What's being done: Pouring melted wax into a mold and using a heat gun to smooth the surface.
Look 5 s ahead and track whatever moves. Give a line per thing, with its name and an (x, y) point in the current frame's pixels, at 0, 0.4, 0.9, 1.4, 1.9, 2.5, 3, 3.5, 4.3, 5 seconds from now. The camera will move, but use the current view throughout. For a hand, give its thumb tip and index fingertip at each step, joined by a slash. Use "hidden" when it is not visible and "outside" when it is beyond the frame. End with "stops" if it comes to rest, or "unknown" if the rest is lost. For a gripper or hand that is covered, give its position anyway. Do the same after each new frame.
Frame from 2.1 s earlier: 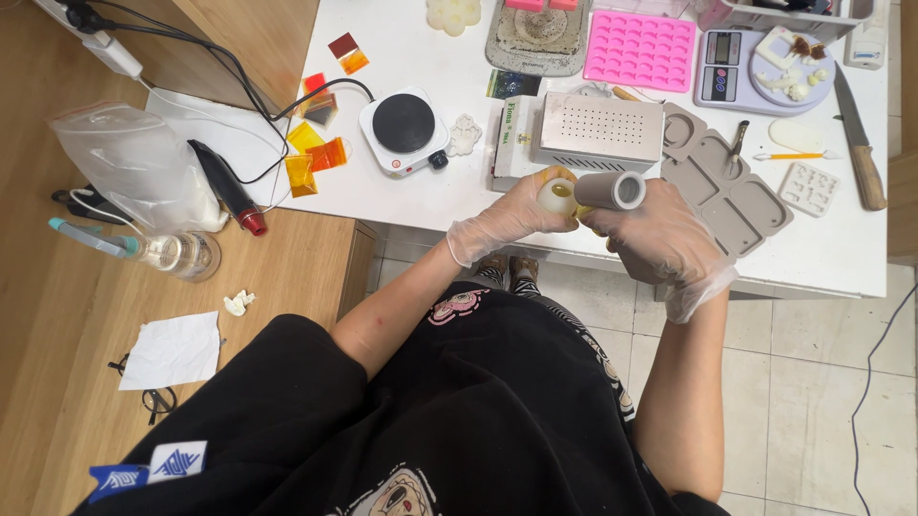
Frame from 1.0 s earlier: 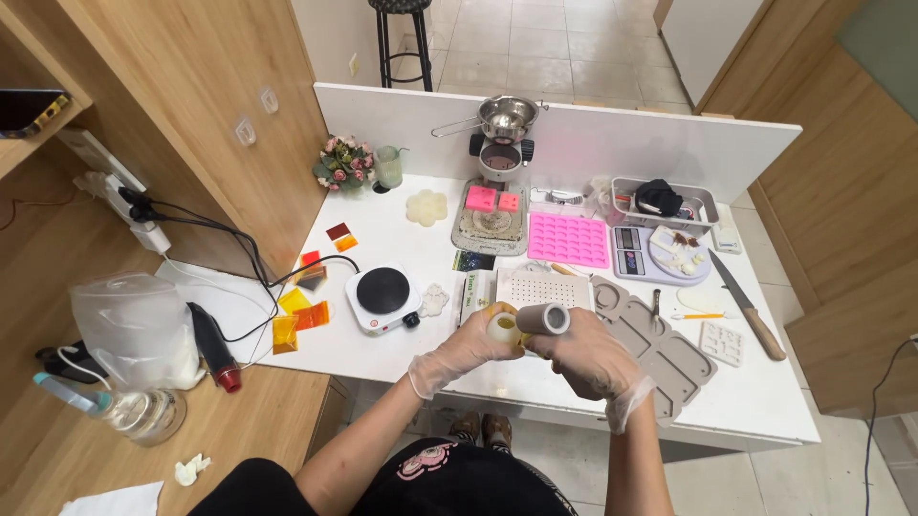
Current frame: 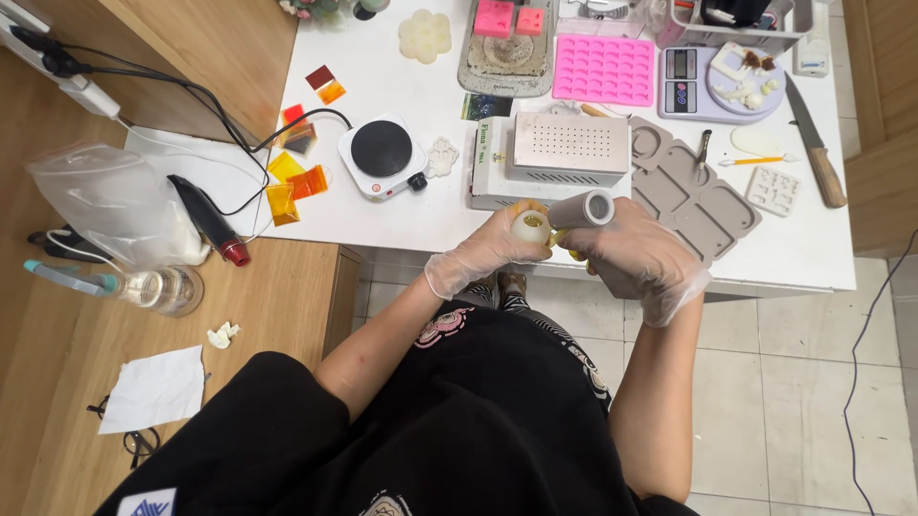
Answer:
small round white silicone mold: (531, 226) (530, 227) (531, 230) (531, 228) (529, 229) (530, 228) (531, 227) (531, 218) (539, 197) (538, 208)
left hand: (551, 256)/(549, 215) (553, 257)/(550, 217) (552, 258)/(550, 220) (553, 257)/(550, 218) (553, 258)/(551, 219) (551, 259)/(550, 219) (552, 257)/(550, 217) (555, 245)/(549, 207) (537, 225)/(553, 165) (557, 235)/(550, 190)
right hand: (562, 247)/(573, 258) (562, 249)/(573, 259) (566, 250)/(573, 260) (564, 248)/(572, 259) (564, 249)/(572, 261) (561, 250)/(572, 261) (559, 250)/(570, 261) (567, 235)/(578, 225) (570, 231)/(586, 225) (571, 236)/(585, 233)

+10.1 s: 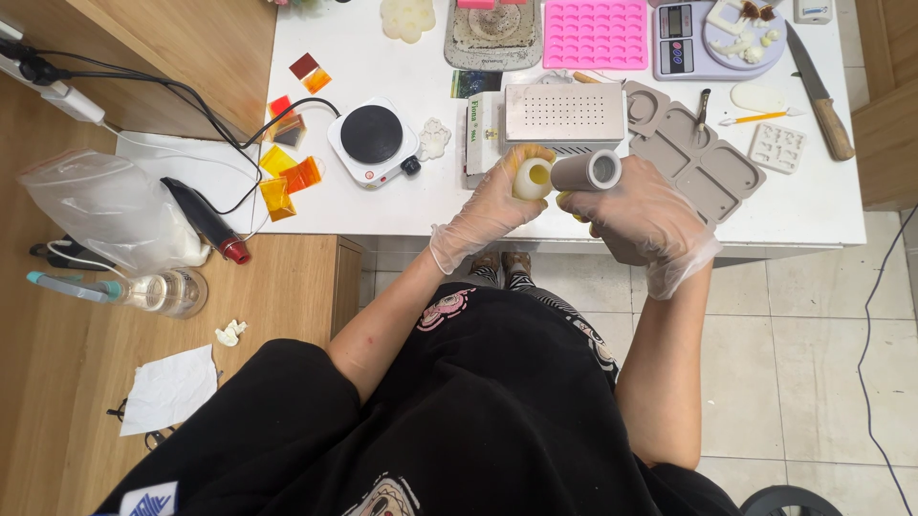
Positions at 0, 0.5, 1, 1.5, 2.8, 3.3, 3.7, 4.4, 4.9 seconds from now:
right hand: (568, 207)/(580, 207) (569, 207)/(581, 213) (567, 208)/(580, 213) (566, 204)/(577, 201) (570, 199)/(588, 179) (570, 202)/(589, 176) (566, 204)/(580, 190) (565, 206)/(578, 196) (561, 204)/(577, 199)

